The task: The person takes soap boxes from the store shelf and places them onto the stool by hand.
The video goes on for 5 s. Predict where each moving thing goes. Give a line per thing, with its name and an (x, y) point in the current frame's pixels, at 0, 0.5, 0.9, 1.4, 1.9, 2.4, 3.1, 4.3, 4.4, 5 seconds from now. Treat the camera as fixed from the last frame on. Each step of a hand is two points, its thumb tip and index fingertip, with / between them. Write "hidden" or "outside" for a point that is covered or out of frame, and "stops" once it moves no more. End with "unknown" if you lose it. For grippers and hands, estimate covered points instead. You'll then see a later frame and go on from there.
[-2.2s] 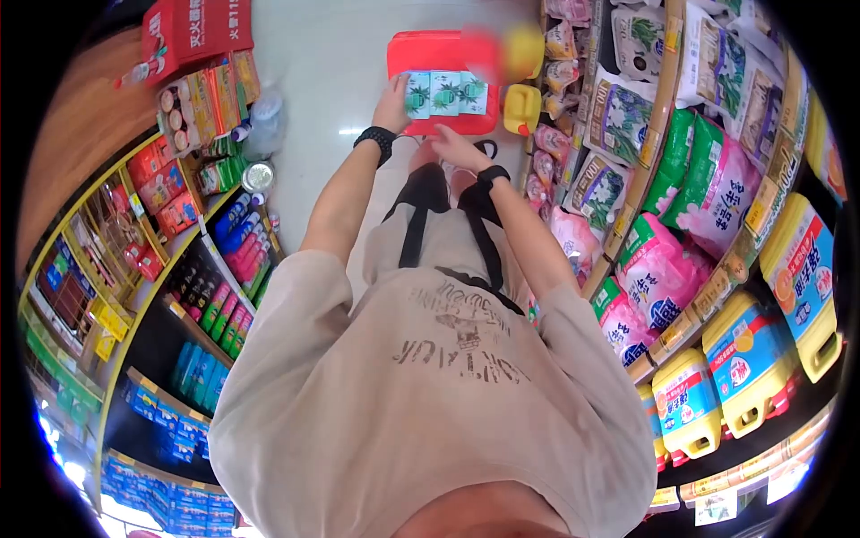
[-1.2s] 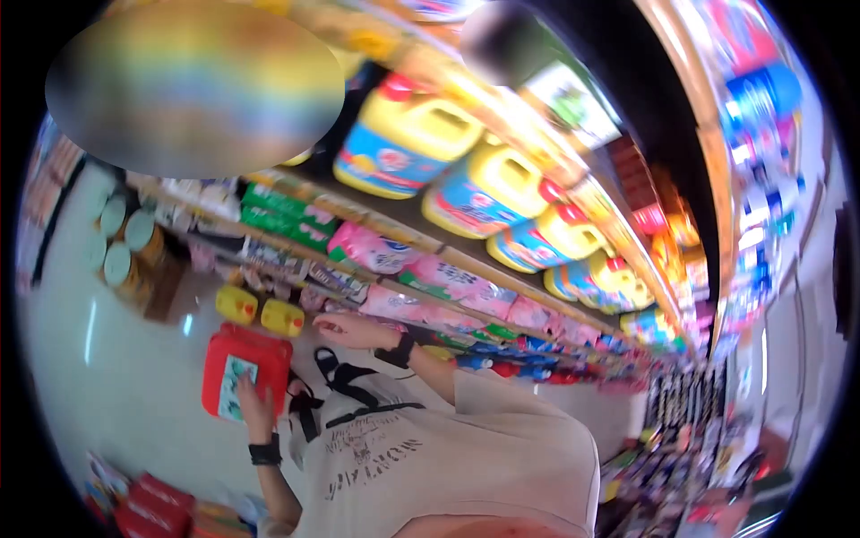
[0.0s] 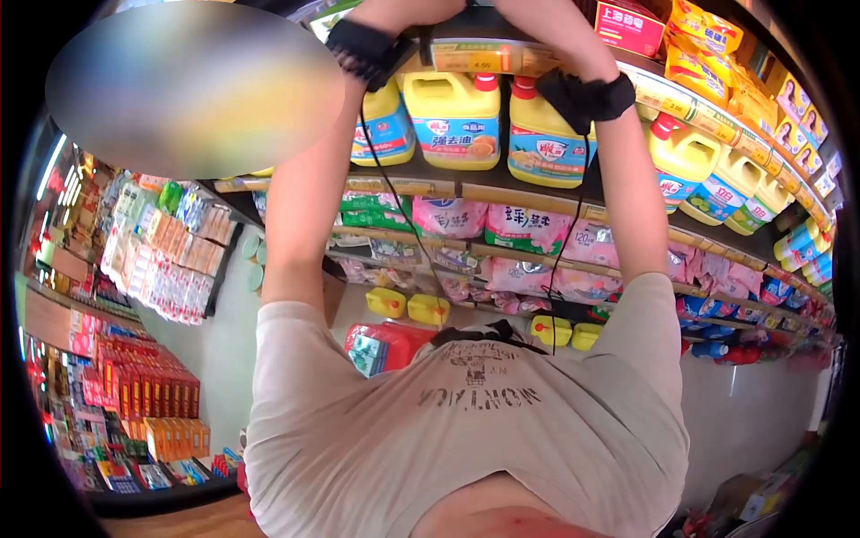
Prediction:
green and white soap box: outside outside outside (417, 216) (374, 336) (358, 361) (368, 356) (358, 343) stops
left hand: outside outside outside (414, 253)/(387, 213) (387, 357)/(349, 338) (367, 375)/(326, 363) (381, 367)/(345, 360) (364, 354)/(341, 343) stops
right hand: outside outside outside (424, 232)/(432, 186) (385, 339)/(378, 332) (370, 355)/(363, 346) (373, 353)/(369, 350) (356, 341)/(358, 336) (355, 341)/(359, 336) (404, 326)/(408, 320)

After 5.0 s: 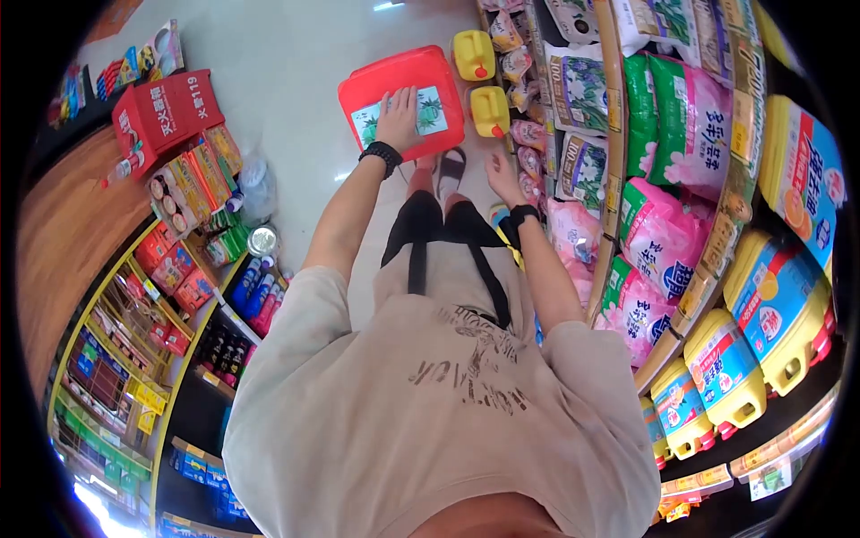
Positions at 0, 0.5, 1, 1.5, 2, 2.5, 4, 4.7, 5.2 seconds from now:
green and white soap box: (783, 425) (783, 425) (783, 425) (783, 425) (781, 428) hidden (469, 291) (355, 297) (410, 240)
left hand: (419, 134)/(414, 87) (453, 153)/(460, 114) (634, 409)/(657, 417) (706, 524)/(708, 532) (779, 449)/(790, 437) (770, 437)/(780, 430) (461, 366)/(426, 334) (387, 347)/(308, 330) (424, 292)/(393, 242)
right hand: (484, 157)/(490, 149) (512, 218)/(511, 220) (644, 424)/(658, 406) outside (756, 470)/(768, 458) (757, 458)/(765, 448) (489, 305)/(478, 277) (368, 307)/(361, 275) (427, 240)/(414, 216)

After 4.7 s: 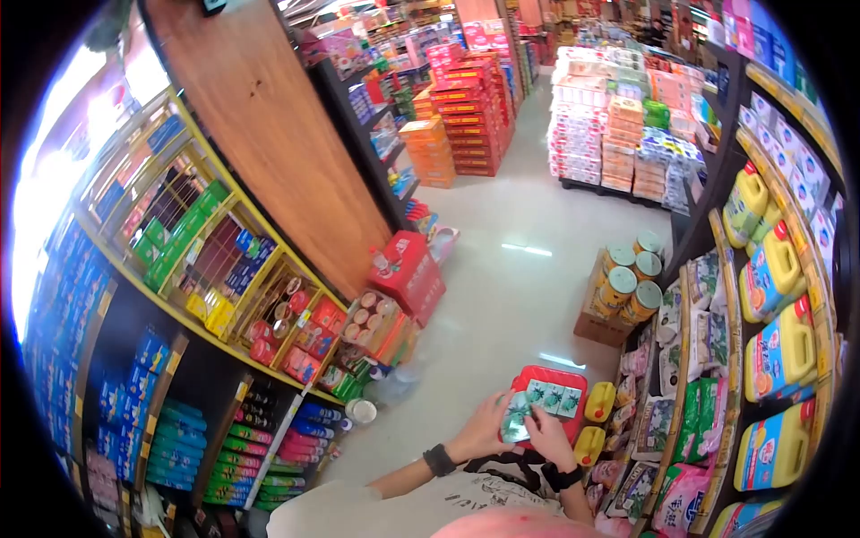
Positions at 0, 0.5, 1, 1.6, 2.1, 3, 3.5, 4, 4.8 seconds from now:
green and white soap box: (517, 417) (551, 421) (553, 424) (538, 392) (537, 391) (534, 392) (534, 392) hidden hidden
left hand: (519, 445)/(514, 390) (547, 442)/(563, 395) (550, 439)/(562, 401) (532, 400)/(542, 373) (528, 398)/(540, 373) (519, 449)/(532, 437) (518, 467)/(512, 465) (488, 499)/(482, 492) (453, 525)/(464, 523)
right hand: (526, 420)/(530, 408) (561, 423)/(558, 414) (563, 427)/(560, 419) (538, 400)/(542, 394) (548, 412)/(549, 412) (547, 491)/(550, 488) (569, 486)/(570, 484) (512, 532)/(519, 529) outside

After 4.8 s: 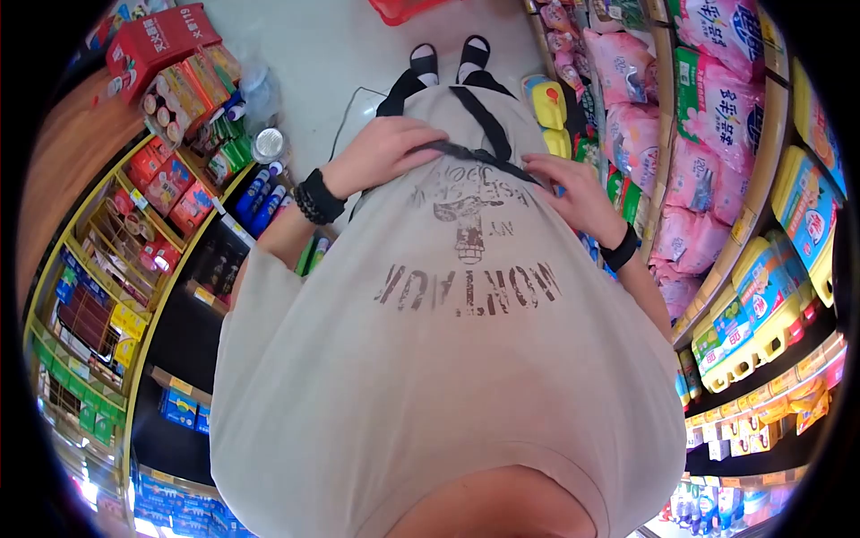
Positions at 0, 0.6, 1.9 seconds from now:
left hand: (435, 155)/(443, 137) (449, 154)/(448, 139) (452, 146)/(452, 132)
right hand: (537, 189)/(532, 166) (548, 209)/(546, 180) (599, 182)/(583, 165)

